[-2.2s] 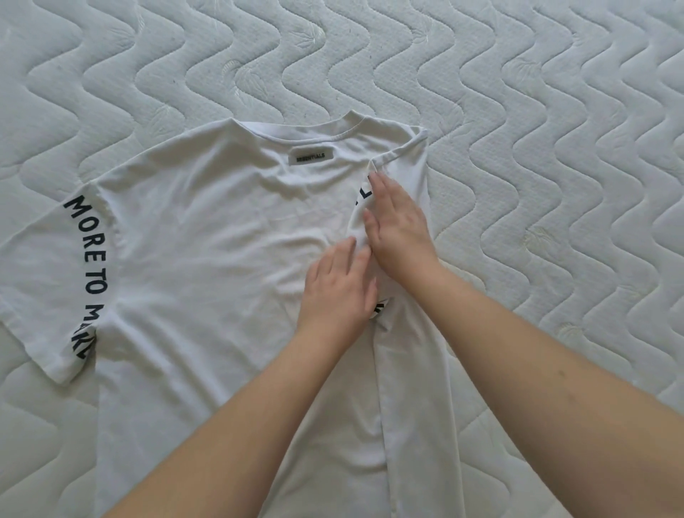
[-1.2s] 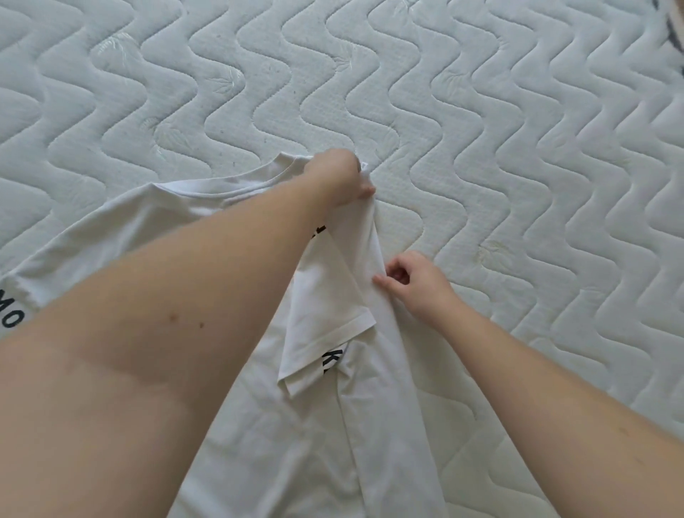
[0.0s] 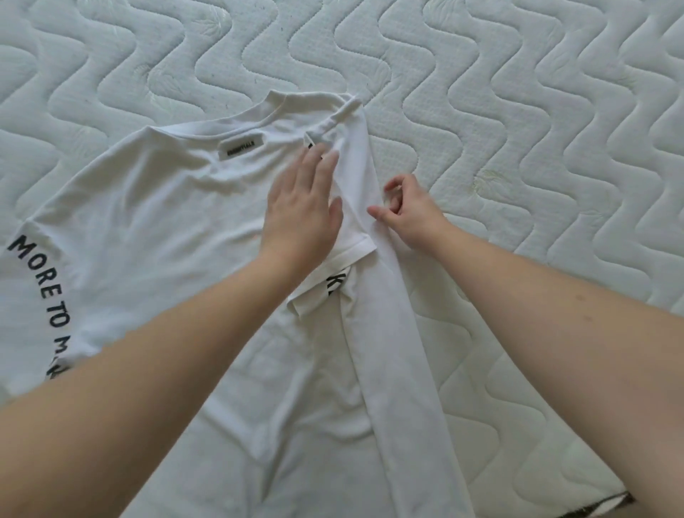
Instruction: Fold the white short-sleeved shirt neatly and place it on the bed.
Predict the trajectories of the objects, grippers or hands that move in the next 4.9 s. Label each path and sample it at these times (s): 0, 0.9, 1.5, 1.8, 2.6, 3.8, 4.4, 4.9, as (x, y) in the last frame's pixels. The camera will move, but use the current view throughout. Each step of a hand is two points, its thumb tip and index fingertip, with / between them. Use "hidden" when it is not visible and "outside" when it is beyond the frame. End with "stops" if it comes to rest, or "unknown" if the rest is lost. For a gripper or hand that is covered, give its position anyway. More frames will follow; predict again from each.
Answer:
white short-sleeved T-shirt with black lettering: (256, 342) (253, 331) (242, 351) (228, 353) (236, 386) (185, 355) (228, 327) (238, 324)
left hand: (335, 199)/(330, 156) (405, 438)/(389, 425) outside (375, 510)/outside (55, 427)/(35, 408) (72, 303)/(45, 283) (91, 214)/(104, 197) (116, 193)/(91, 181)
right hand: (368, 209)/(386, 193) (426, 421)/(436, 426) outside (446, 497)/(459, 499) (176, 360)/(175, 326) (73, 159)/(76, 175) (173, 229)/(191, 228) (205, 235)/(223, 236)

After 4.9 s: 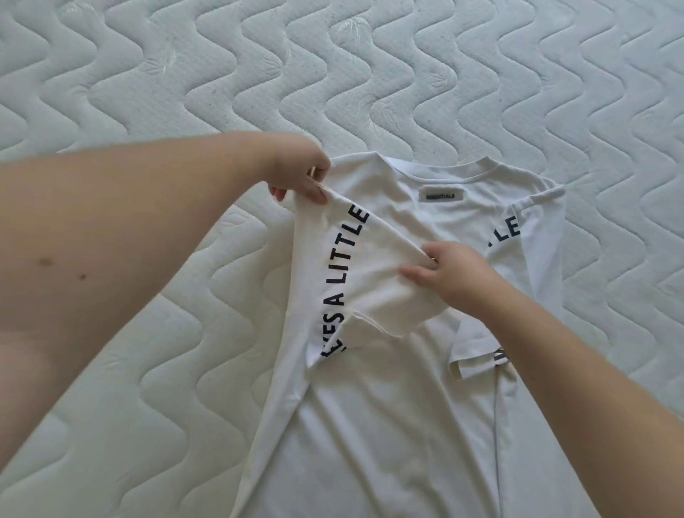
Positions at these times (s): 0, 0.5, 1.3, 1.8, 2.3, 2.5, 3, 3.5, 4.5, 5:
white short-sleeved T-shirt with black lettering: (406, 363) (419, 358) (424, 357) (430, 359) (431, 360) (429, 364) (438, 371) (434, 367) (439, 406) (443, 416)
left hand: (323, 201)/(309, 186) (324, 201)/(317, 196) (327, 198)/(323, 186) (343, 180)/(330, 174) (352, 191)/(335, 173) (358, 186)/(351, 160) (374, 237)/(368, 246) (365, 277)/(344, 268) (308, 434)/(303, 446) outside
right hand: (399, 266)/(410, 271) (425, 271)/(431, 256) (429, 270)/(446, 258) (458, 270)/(461, 260) (465, 277)/(474, 278) (448, 280)/(458, 276) (395, 328)/(380, 294) (403, 339)/(417, 292) (344, 396)/(350, 400) (359, 470)/(352, 468)

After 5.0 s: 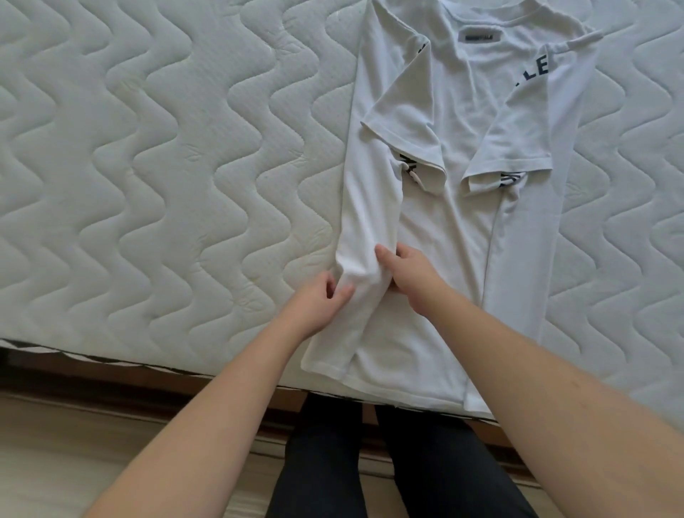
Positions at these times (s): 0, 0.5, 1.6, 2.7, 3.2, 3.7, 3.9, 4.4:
left hand: (352, 283)/(340, 289) (346, 314)/(346, 325) (328, 333)/(324, 332) (363, 191)/(341, 187) (365, 216)/(351, 216) (361, 293)/(352, 285) (345, 296)/(348, 296) (344, 374)/(335, 360)
right hand: (376, 247)/(371, 252) (360, 331)/(356, 316) (365, 365)/(371, 368) (404, 194)/(408, 201) (385, 233)/(396, 245) (376, 306)/(380, 308) (375, 323)/(381, 325) (373, 361)/(380, 367)

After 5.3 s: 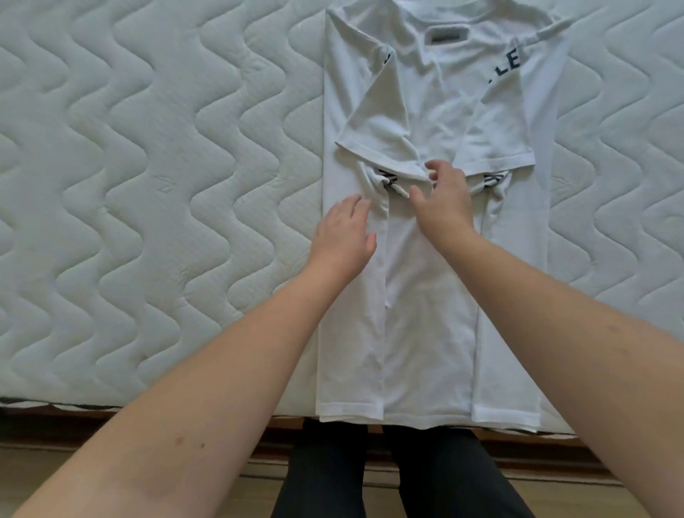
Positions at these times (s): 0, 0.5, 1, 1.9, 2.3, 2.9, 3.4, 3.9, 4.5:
white short-sleeved T-shirt with black lettering: (436, 208) (435, 203) (433, 206) (430, 193) (433, 185) (430, 182) (429, 185) (430, 187) (429, 208)
left hand: (370, 231)/(363, 197) (352, 155)/(355, 165) (397, 62)/(391, 45) (379, 3)/outside (339, 18)/(330, 17) (332, 35)/(315, 34) (337, 19)/(326, 3) (337, 24)/(317, 24) (408, 176)/(398, 142)
right hand: (414, 187)/(425, 167) (407, 143)/(416, 144) (404, 156)/(413, 162) (499, 2)/(503, 3) (421, 10)/(422, 8) (372, 54)/(379, 53) (385, 59)/(391, 54) (460, 64)/(472, 48) (458, 174)/(474, 145)

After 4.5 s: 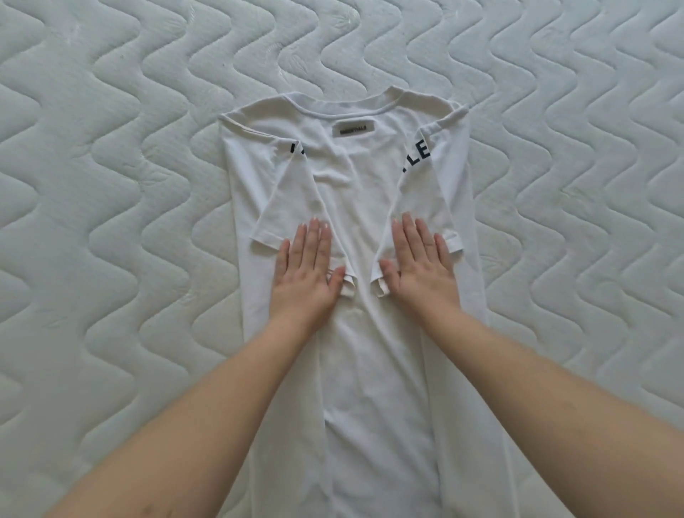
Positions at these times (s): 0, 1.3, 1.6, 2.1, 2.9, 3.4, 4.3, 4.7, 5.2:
white short-sleeved T-shirt with black lettering: (363, 299) (369, 302) (379, 348) (411, 414) outside outside (364, 347) stops
left hand: (335, 268)/(320, 233) outside outside outside outside outside (255, 245)/(271, 239) (271, 242)/(276, 223) (269, 258)/(277, 249)
right hand: (387, 261)/(399, 227) outside/(501, 514) outside outside outside outside (450, 237)/(439, 237) (435, 248)/(439, 225) (460, 256)/(469, 249)

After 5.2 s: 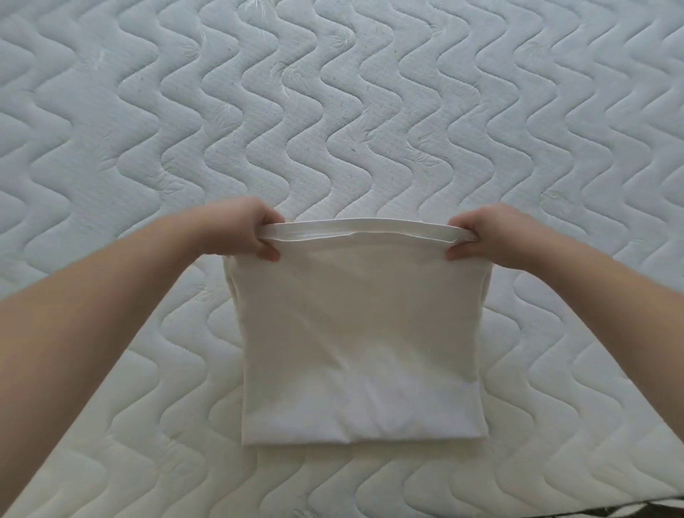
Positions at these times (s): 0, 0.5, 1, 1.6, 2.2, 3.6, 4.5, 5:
white short-sleeved T-shirt with black lettering: (361, 336) (410, 124) (358, 261) (357, 253) (357, 257) (318, 311) (308, 323) (306, 324)
left hand: (276, 258)/(282, 250) (126, 79)/(148, 67) (254, 347)/(279, 324) (256, 311)/(241, 308) (271, 333)/(263, 330) (197, 325)/(195, 308) (254, 442)/(264, 432) (343, 436)/(341, 444)
right hand: (446, 254)/(452, 248) (667, 124)/(683, 104) (465, 351)/(445, 328) (449, 318)/(461, 322) (444, 329)/(455, 331) (315, 470)/(319, 495) (204, 318)/(185, 317) (207, 307)/(192, 277)

